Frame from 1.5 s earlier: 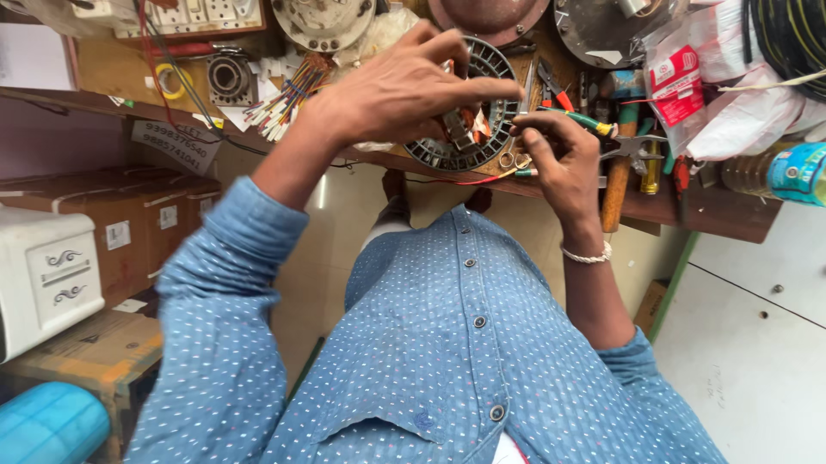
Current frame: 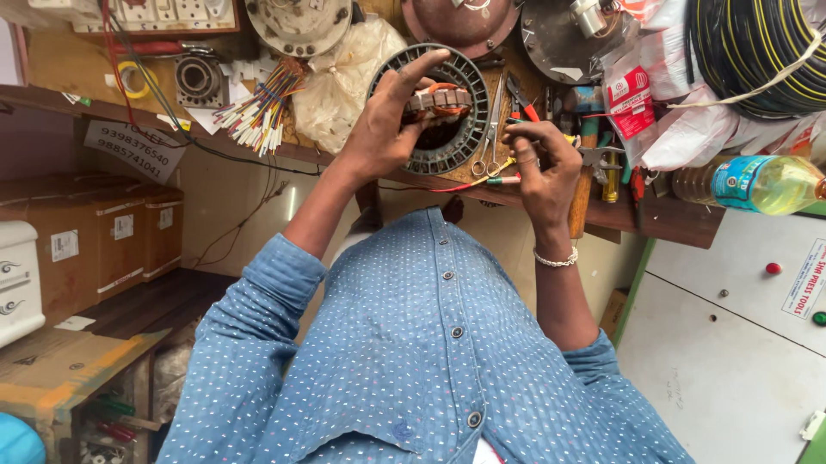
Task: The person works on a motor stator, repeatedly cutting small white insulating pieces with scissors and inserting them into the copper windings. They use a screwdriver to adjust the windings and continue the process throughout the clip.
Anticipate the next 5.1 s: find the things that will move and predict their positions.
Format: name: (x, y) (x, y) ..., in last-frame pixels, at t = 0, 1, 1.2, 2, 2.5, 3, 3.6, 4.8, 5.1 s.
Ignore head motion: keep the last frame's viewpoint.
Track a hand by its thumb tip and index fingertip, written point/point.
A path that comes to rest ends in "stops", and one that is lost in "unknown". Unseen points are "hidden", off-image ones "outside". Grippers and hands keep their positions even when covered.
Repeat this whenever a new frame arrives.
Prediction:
copper-wound motor stator: (439, 102) (438, 109) (439, 111) (446, 110) (415, 102) (449, 103) stops
long metal scissors: (493, 130) (493, 130) (493, 130) (493, 130) (493, 130) (493, 130) (494, 142) (515, 196) (494, 189)
small white insulating piece: hidden hidden hidden hidden hidden hidden (336, 129) (456, 132) (485, 127)
left hand: (419, 123)/(438, 54) (423, 124)/(439, 84) (428, 120)/(438, 85) (432, 119)/(442, 87) (394, 132)/(367, 80) (352, 129)/(339, 113) (337, 126)/(336, 111) (444, 123)/(453, 120) (481, 116)/(487, 115)
right hand: (516, 137)/(512, 129) (463, 138)/(448, 117) (459, 126)/(449, 122) (448, 124)/(440, 77) (427, 111)/(426, 63) (539, 156)/(533, 149) (498, 168)/(505, 166) (493, 243)/(483, 210) (462, 261)/(452, 218)

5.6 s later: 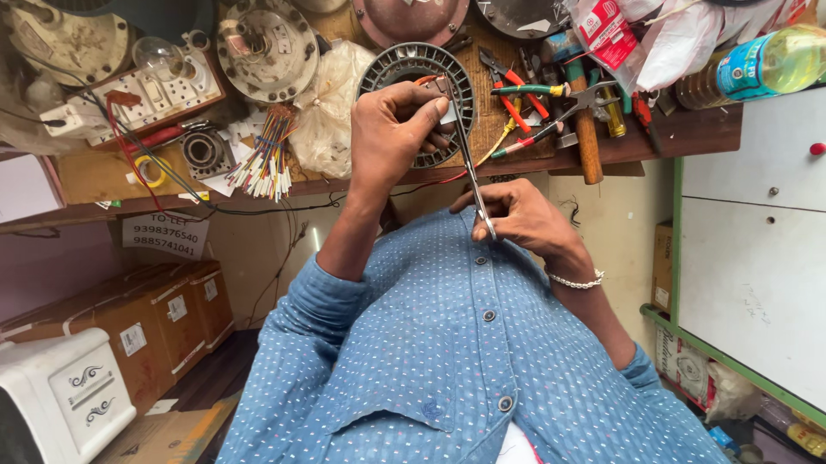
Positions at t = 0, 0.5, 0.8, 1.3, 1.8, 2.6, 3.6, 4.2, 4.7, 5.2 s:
long metal scissors: (469, 164) (449, 160) (443, 160) (507, 77) (457, 91) stops
small white insulating piece: (448, 112) (439, 117) (419, 113) (404, 146) (428, 158) (441, 167) (424, 172) (426, 175) (428, 182) (416, 185)
left hand: (441, 101)/(446, 100) (431, 103)/(438, 102) (407, 104)/(416, 100) (390, 145)/(399, 143) (415, 159)/(416, 153) (432, 173)/(437, 167) (427, 171)/(425, 161) (421, 181)/(420, 172) (420, 187)/(418, 183) (410, 186)/(409, 179)
right hand: (469, 241)/(458, 214) (456, 239)/(445, 215) (454, 225)/(451, 208) (514, 119)/(521, 94) (465, 165)/(456, 134) (442, 169)/(449, 165) (438, 171)/(437, 159) (435, 174)/(437, 165) (435, 186)/(434, 174) (421, 185)/(423, 175)

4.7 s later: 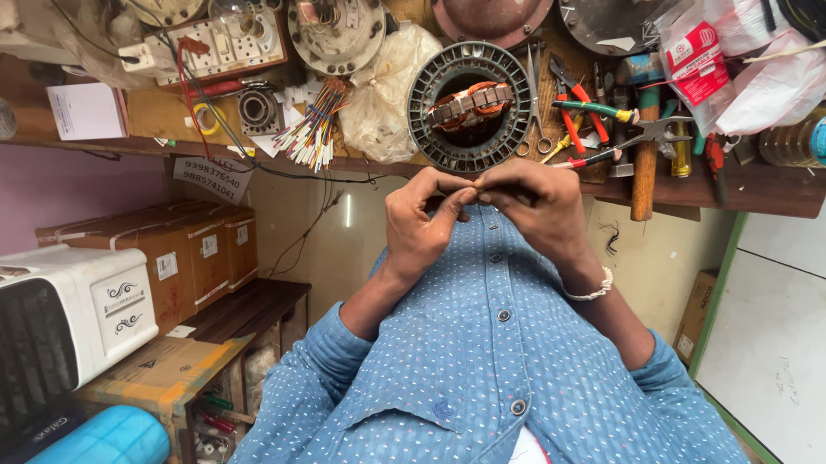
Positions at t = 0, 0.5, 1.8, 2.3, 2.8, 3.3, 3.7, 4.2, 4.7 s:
small white insulating piece: (476, 188) (464, 189) (460, 207) (500, 171) (484, 104) (479, 114) (468, 111) (463, 115) (461, 111)
left hand: (468, 192)/(466, 188) (458, 190)/(459, 183) (455, 210)/(451, 208) (472, 193)/(452, 126) (470, 120)/(467, 58) (472, 129)/(470, 68) (470, 118)/(470, 80) (467, 115)/(470, 79) (462, 114)/(467, 77)
right hand: (482, 193)/(484, 182) (469, 190)/(472, 180) (470, 205)/(469, 209) (508, 173)/(509, 171) (492, 103)/(494, 93) (494, 113)/(482, 109) (482, 112)/(479, 106) (482, 118)/(467, 113) (474, 133)/(458, 110)

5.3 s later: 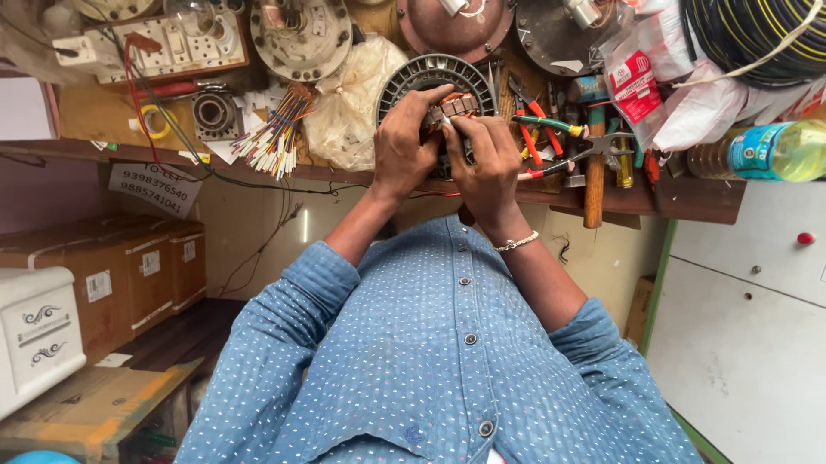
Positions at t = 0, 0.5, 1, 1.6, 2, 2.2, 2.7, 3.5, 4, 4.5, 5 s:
copper-wound motor stator: (447, 111) (451, 113) (440, 119) (443, 122) (443, 118) (442, 118) (440, 120) (433, 128) (441, 124) (436, 131) (446, 135)
left hand: (440, 126)/(448, 84) (440, 126)/(449, 89) (433, 134)/(438, 92) (448, 141)/(443, 90) (446, 130)/(446, 98) (443, 134)/(443, 100) (445, 136)/(442, 105) (439, 145)/(422, 112) (439, 140)/(430, 117) (443, 148)/(434, 119) (447, 161)/(450, 122)
right hand: (448, 126)/(457, 120) (450, 126)/(456, 125) (441, 134)/(447, 128) (475, 110)/(476, 95) (474, 111)/(469, 99) (470, 110)/(466, 98) (465, 111)/(462, 101) (468, 124)/(462, 105) (466, 124)/(459, 108) (465, 125)/(457, 110) (469, 106)/(463, 104)

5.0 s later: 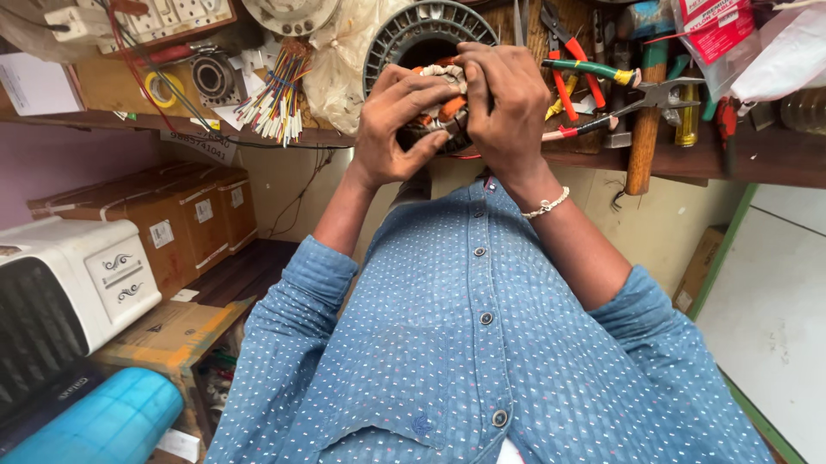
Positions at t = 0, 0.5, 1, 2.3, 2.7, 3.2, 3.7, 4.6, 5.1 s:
copper-wound motor stator: (441, 103) (436, 90) (436, 92) (436, 97) (427, 98) (435, 98) (440, 92) (416, 82) (409, 74)
left hand: (446, 132)/(448, 86) (434, 104)/(440, 64) (441, 109)/(445, 64) (436, 112)/(441, 75) (437, 110)/(417, 75) (437, 109)/(425, 88) (437, 104)/(428, 83) (410, 118)/(393, 43) (410, 100)/(379, 17)
right hand: (471, 63)/(465, 61) (463, 31)/(458, 40) (467, 31)/(454, 44) (463, 37)/(454, 60) (456, 41)/(451, 68) (463, 51)/(448, 71) (469, 49)/(454, 70) (455, 54)/(437, 49) (438, 82)/(441, 37)

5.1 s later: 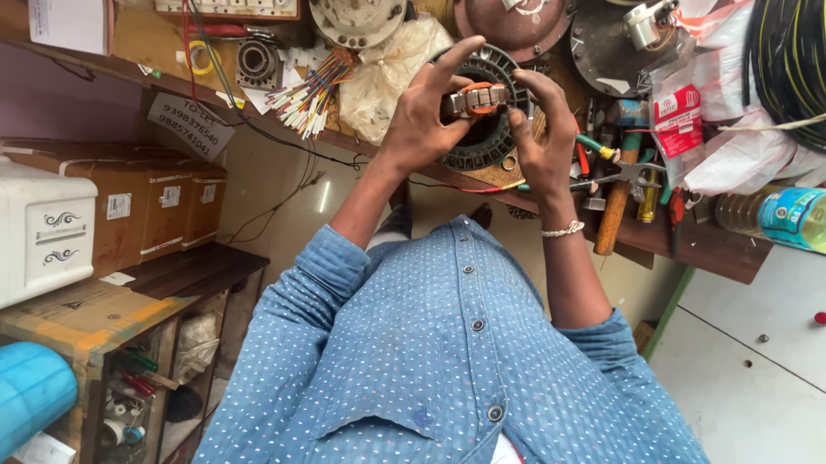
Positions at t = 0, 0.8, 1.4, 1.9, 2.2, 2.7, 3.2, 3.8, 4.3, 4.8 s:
long metal scissors: (521, 129) (521, 129) (521, 129) (521, 129) hidden hidden hidden (543, 132) (567, 147) (520, 129)
small white insulating piece: hidden hidden hidden hidden hidden hidden hidden (381, 94) (378, 76) (436, 98)
left hand: (468, 122)/(472, 45) (479, 111)/(483, 71) (485, 111)/(488, 33) (410, 88)/(398, 63) (406, 124)/(408, 107) (392, 97)/(394, 78) (405, 122)/(407, 105) (383, 101)/(381, 81) (378, 80)/(382, 72) (429, 83)/(439, 72)
right hand: (507, 109)/(516, 75) (509, 134)/(486, 103) (549, 151)/(550, 127) (527, 162)/(544, 153) (528, 161)/(542, 147) (539, 172)/(548, 151) (539, 179)/(546, 167) (550, 176)/(560, 161) (548, 197)/(552, 182) (475, 231)/(481, 190)

